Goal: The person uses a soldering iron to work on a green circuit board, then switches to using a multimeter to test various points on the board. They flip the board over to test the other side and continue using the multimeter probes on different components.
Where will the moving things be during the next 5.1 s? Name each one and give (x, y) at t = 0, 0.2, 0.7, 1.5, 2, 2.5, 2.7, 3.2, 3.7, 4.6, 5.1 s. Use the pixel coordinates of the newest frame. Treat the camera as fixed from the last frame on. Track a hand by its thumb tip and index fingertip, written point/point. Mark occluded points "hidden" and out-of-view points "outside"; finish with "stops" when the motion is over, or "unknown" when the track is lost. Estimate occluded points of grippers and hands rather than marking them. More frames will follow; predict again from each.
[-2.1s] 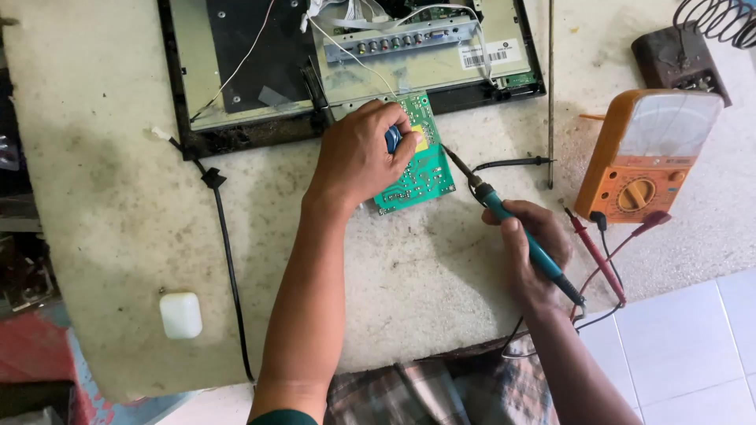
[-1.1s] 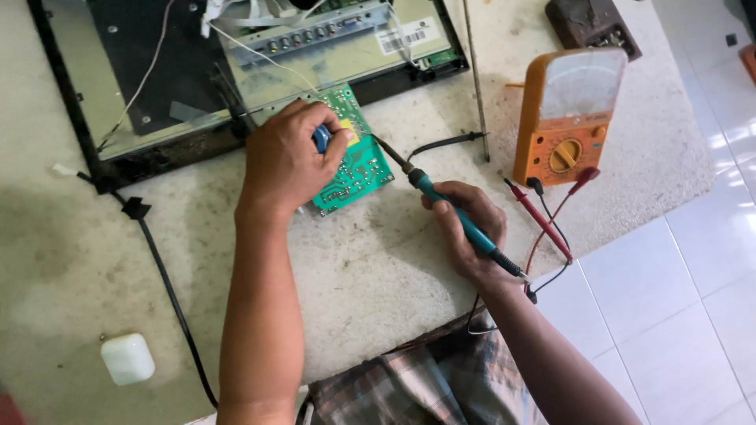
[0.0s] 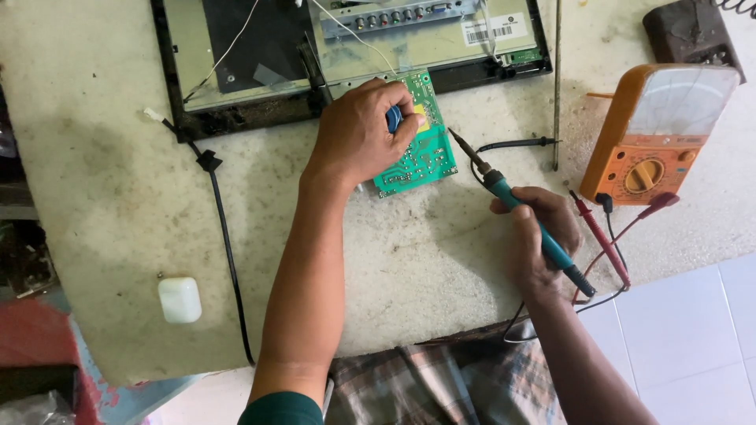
teal soldering iron: (523, 214) (520, 213) (519, 213) (518, 213) (511, 218) (504, 217) (503, 216) (502, 216) (508, 221) (498, 220) (498, 220)
blue solder wire spool: (393, 119) (394, 122) (396, 123) (397, 124) (375, 125) stops
left hand: (415, 119)/(404, 120) (415, 122)/(406, 124) (417, 123)/(406, 128) (415, 124)/(405, 130) (397, 130)/(387, 135) (397, 132)/(388, 137) (397, 134)/(387, 137) (397, 135)/(388, 137) (392, 136)/(385, 140) (392, 144)/(384, 145) (391, 146)/(386, 146)
right hand: (521, 206)/(514, 191) (518, 207)/(510, 194) (516, 207)/(509, 193) (515, 207)/(507, 193) (506, 211)/(498, 195) (497, 212)/(492, 195) (496, 211)/(492, 195) (496, 211)/(490, 194) (505, 217)/(498, 200) (494, 218)/(487, 202) (494, 219)/(487, 203)

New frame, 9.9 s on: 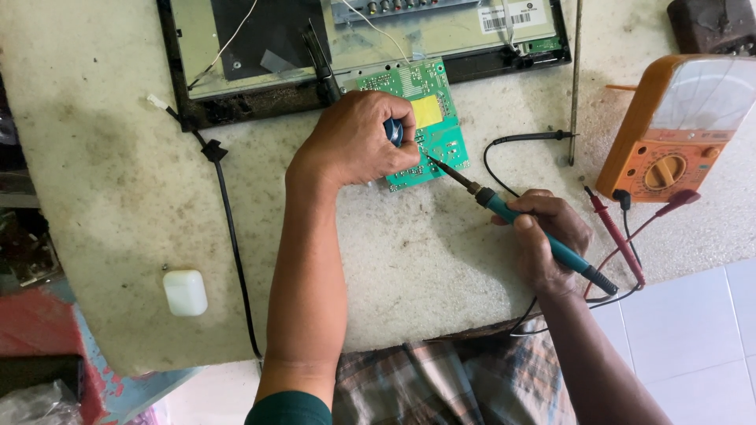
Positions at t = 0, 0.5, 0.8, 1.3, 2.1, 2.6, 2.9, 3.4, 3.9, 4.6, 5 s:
teal soldering iron: (521, 224) (517, 223) (513, 222) (510, 222) (516, 223) (516, 224) (557, 173) (546, 75) (557, 75) stops
blue solder wire spool: (393, 131) (383, 129) (382, 130) (384, 130) (386, 130) (388, 133) (366, 93) (293, 73) (316, 80) hidden hidden
black desoldering pump: (328, 83) (328, 83) (328, 83) (328, 83) (328, 83) (328, 83) (328, 83) (328, 83) (328, 83) (343, 69) (327, 35)
left hand: (409, 150)/(400, 152) (403, 148)/(392, 147) (400, 149)/(392, 148) (402, 152)/(394, 150) (405, 151)/(396, 149) (404, 157)/(394, 156) (394, 91)/(384, 94) (302, 58)/(300, 64) (355, 72)/(319, 74) (360, 48)/(339, 59) (328, 18)/(326, 26)
right hand: (521, 216)/(513, 206) (518, 221)/(507, 207) (512, 219)/(502, 204) (509, 218)/(500, 203) (513, 219)/(503, 203) (513, 222)/(503, 208) (566, 172)/(548, 148) (563, 81)/(544, 68) (579, 77)/(556, 64) (584, 75)/(560, 62) (586, 75)/(561, 64)

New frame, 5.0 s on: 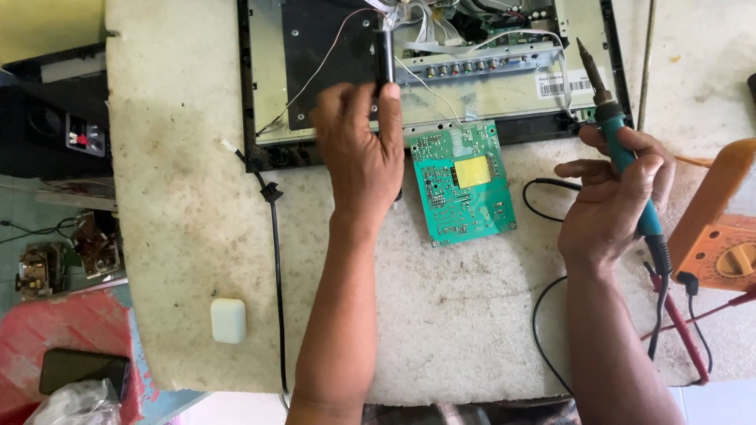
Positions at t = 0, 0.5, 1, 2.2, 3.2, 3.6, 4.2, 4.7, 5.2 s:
teal soldering iron: (621, 153) (622, 150) (623, 151) (629, 152) (630, 155) (635, 153) stops
black desoldering pump: (389, 106) (378, 110) (358, 112) (382, 114) (384, 122) (390, 130) (376, 134) (370, 129) (368, 130)
left hand: (392, 94)/(388, 95) (384, 86)/(375, 60) (344, 72)/(352, 79) (356, 96)/(362, 78) (369, 105)/(358, 29) (383, 116)/(395, 53) (354, 85)/(400, 95) (345, 86)/(383, 81) (360, 101)/(376, 63)
right hand: (651, 159)/(624, 141) (653, 158)/(624, 140) (658, 159)/(627, 140) (665, 161)/(632, 139) (666, 163)/(633, 141) (673, 160)/(637, 141) stops

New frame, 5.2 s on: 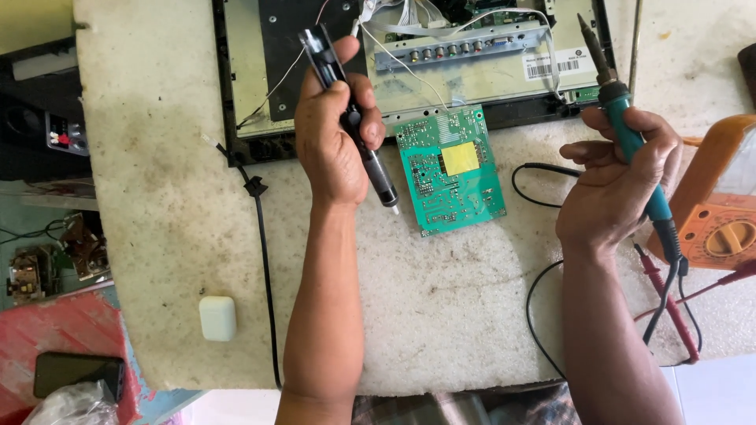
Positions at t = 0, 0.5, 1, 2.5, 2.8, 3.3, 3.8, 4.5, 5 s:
teal soldering iron: (627, 135) (627, 133) (628, 134) outside outside outside stops
blue solder wire spool: hidden hidden hidden hidden hidden hidden hidden (351, 150) (361, 134)
black desoldering pump: (350, 118) (352, 96) (319, 102) (332, 100) (330, 102) (324, 104) (332, 106) (392, 161) (392, 161)
black multimeter probe: (565, 170) (565, 170) (565, 170) (565, 170) (565, 170) (565, 170) (565, 170) (598, 180) (597, 191)
left hand: (340, 89)/(355, 48) (358, 105)/(388, 146) (315, 82)/(321, 71) (304, 74)/(312, 58) (300, 75)/(307, 60) (298, 75)/(308, 60) (338, 78)/(268, 39) (370, 156)/(352, 129) (371, 124)/(365, 112)
right hand: (664, 142)/(627, 123) (663, 141)/(628, 121) (664, 142)/(629, 123) outside outside outside (726, 224)/(717, 204) (607, 199)/(603, 179) (577, 194)/(586, 182)

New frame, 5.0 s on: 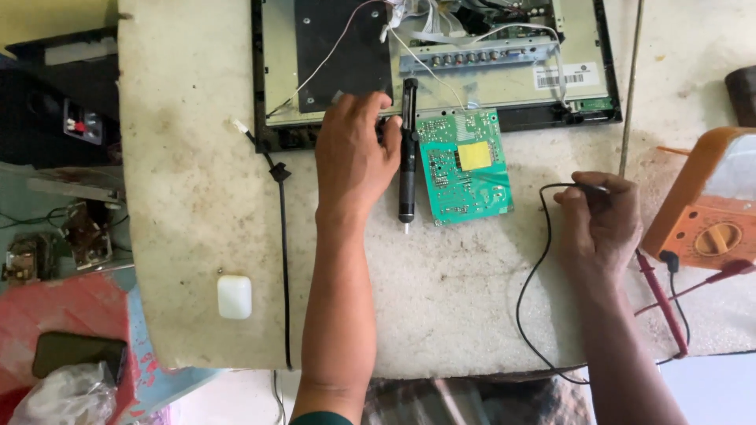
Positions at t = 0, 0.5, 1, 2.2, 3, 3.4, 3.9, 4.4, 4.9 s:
blue solder wire spool: (382, 128) (390, 130) (394, 132) (407, 141) (396, 133) (388, 135) (391, 133) (394, 134) (359, 128)
black multimeter probe: (594, 189) (633, 217) (620, 216) (554, 231) (554, 231) (554, 231) (554, 231) (527, 235) (536, 225)
left hand: (391, 118)/(386, 107) (398, 123)/(395, 119) (416, 130)/(400, 116) (443, 116)/(439, 126) (421, 112)/(432, 102) (411, 109)/(427, 104) (424, 110)/(422, 112) (430, 111)/(421, 115) (369, 122)/(368, 128)
right hand: (577, 191)/(584, 180) (618, 194)/(614, 180) (597, 190)/(608, 184) (698, 231)/(695, 217) (626, 340)/(651, 332) (568, 194)/(581, 166) (543, 176)/(545, 168) (544, 171)/(546, 166) (638, 279)/(643, 265)

